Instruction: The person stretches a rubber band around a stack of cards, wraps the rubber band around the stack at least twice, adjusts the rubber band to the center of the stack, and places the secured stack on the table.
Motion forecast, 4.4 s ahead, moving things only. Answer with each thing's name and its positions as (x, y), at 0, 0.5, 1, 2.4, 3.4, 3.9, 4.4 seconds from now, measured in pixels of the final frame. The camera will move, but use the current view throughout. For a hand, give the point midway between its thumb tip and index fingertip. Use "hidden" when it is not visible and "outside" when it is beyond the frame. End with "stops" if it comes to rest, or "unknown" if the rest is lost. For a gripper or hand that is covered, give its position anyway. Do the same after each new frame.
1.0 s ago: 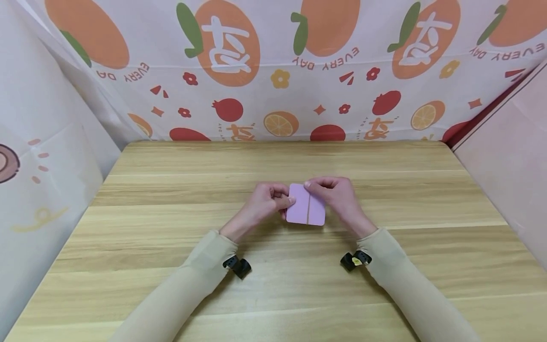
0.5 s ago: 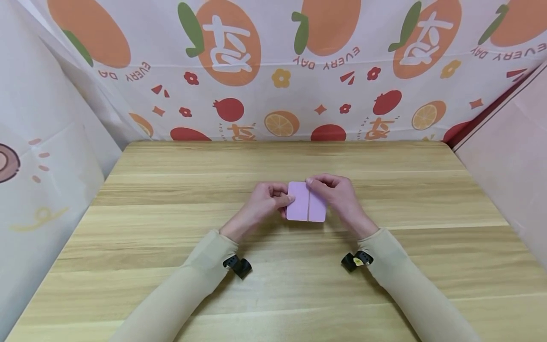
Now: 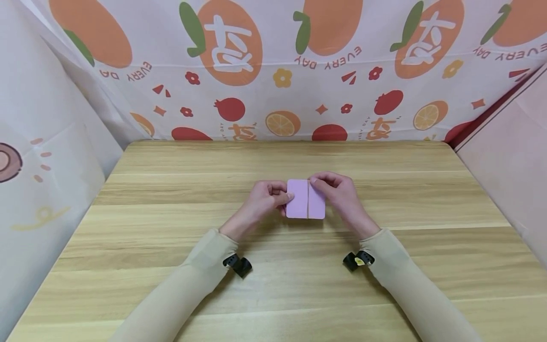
pink card stack with rubber band: (306, 199) (308, 203) (300, 190) (294, 182) (293, 186) (295, 191) (299, 189)
left hand: (279, 198) (283, 202) (274, 189) (266, 181) (267, 185) stops
right hand: (297, 180) (294, 183) (293, 181) (280, 203) (296, 173) (289, 194) (293, 194)

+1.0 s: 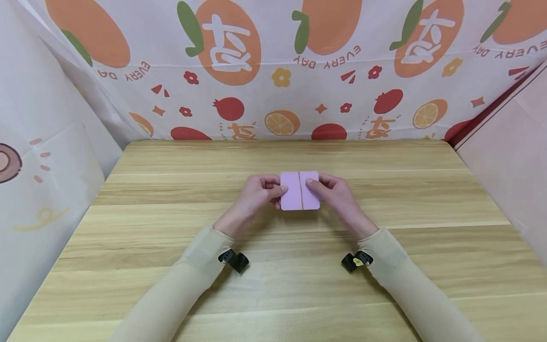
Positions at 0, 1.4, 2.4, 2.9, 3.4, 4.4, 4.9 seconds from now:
right hand: (292, 181) (280, 203) (295, 173) (289, 194) (292, 194) (286, 194) (286, 196)

